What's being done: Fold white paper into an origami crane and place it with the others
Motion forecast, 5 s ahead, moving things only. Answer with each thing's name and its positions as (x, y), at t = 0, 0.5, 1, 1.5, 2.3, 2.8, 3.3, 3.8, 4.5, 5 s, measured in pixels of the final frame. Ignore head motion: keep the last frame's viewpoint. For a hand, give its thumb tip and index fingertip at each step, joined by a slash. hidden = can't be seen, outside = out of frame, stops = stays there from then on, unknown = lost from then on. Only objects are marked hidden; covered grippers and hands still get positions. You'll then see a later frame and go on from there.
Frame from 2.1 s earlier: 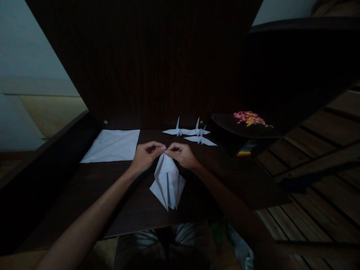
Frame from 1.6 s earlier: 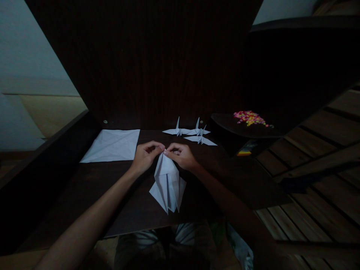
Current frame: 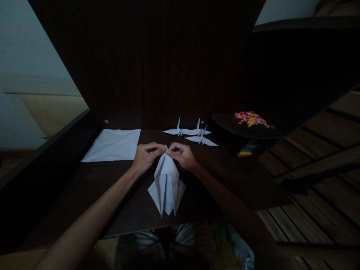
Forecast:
partly folded white paper crane: (166, 182) (167, 185) (169, 177) (168, 174) (169, 175) (168, 173) (167, 174) (166, 175) (166, 177) (166, 179)

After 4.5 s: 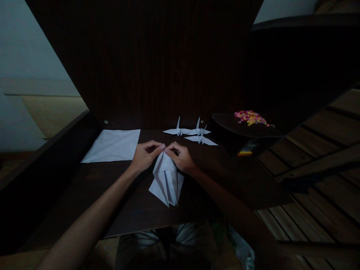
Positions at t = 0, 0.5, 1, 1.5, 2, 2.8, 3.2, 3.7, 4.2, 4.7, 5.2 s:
partly folded white paper crane: (166, 177) (166, 179) (166, 178) (164, 171) (164, 170) (168, 164) (165, 162) (167, 167) (166, 170) stops
left hand: (165, 148)/(164, 148) (165, 148)/(165, 148) (165, 148)/(165, 148) (159, 142)/(159, 143) (160, 142)/(160, 143) (165, 158)/(159, 160) (163, 155)/(156, 158) (165, 167)/(159, 164) (162, 163)/(158, 166) stops
right hand: (166, 150)/(167, 154) (165, 152)/(166, 155) (165, 153)/(166, 155) (163, 155)/(164, 157) (164, 154)/(167, 155) (169, 149)/(170, 152) (174, 154)/(171, 147) (170, 161)/(169, 152) (170, 164)/(174, 165) stops

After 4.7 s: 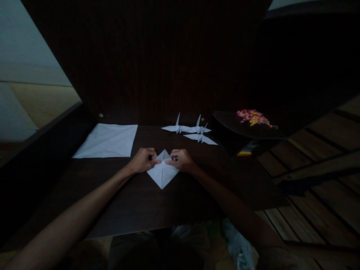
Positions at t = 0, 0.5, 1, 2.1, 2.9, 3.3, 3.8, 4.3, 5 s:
partly folded white paper crane: (163, 169) (163, 169) (163, 168) (163, 169) (162, 171) (161, 172) (160, 178) (162, 177) (163, 171)
left hand: (161, 161)/(154, 163) (161, 161)/(155, 163) (162, 159)/(156, 164) (163, 158)/(160, 162) (164, 158)/(159, 163) (164, 158)/(158, 165) (166, 161)/(163, 166) (167, 162)/(165, 165) (164, 155)/(165, 158)
right hand: (166, 163)/(173, 163) (166, 163)/(172, 163) (166, 160)/(170, 162) (166, 159)/(170, 162) (166, 160)/(170, 162) (165, 163)/(169, 164) (166, 156)/(170, 159) (167, 154)/(173, 158) (167, 157)/(172, 159)

